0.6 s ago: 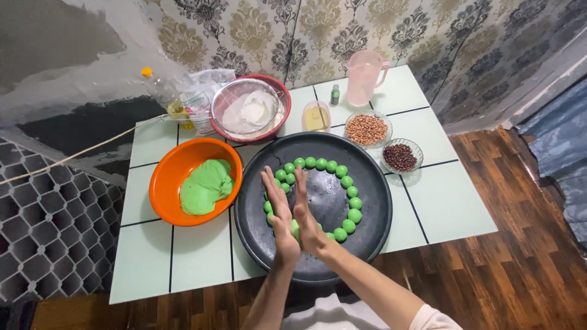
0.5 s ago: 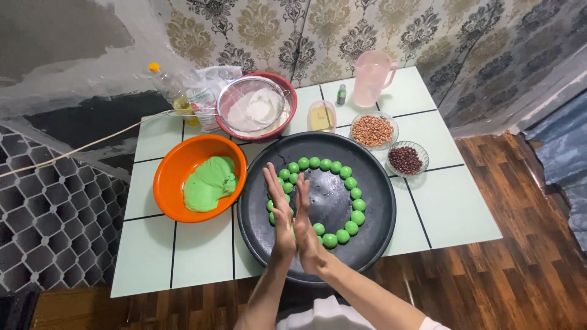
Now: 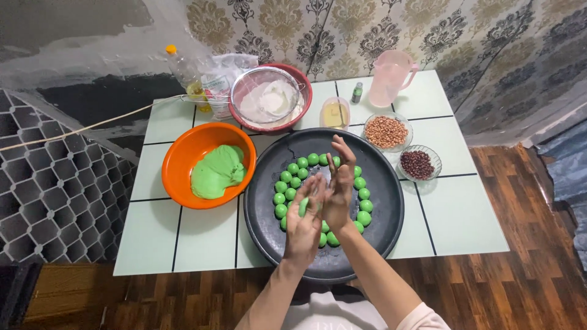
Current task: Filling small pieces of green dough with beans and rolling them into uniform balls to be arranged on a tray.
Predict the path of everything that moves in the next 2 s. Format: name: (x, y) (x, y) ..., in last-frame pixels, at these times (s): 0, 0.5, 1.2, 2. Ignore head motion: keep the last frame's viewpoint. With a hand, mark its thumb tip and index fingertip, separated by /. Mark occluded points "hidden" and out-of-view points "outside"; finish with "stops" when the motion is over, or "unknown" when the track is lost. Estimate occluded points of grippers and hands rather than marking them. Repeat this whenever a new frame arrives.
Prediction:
small green dough ball: (304, 207) (291, 207) (315, 213) hidden
left hand: (315, 198)/(315, 178) (281, 188)/(293, 201) (301, 201)/(279, 151) (320, 171)/(330, 147)
right hand: (343, 168)/(333, 145) (324, 175)/(316, 167) (342, 204)/(339, 158) (369, 151)/(364, 106)

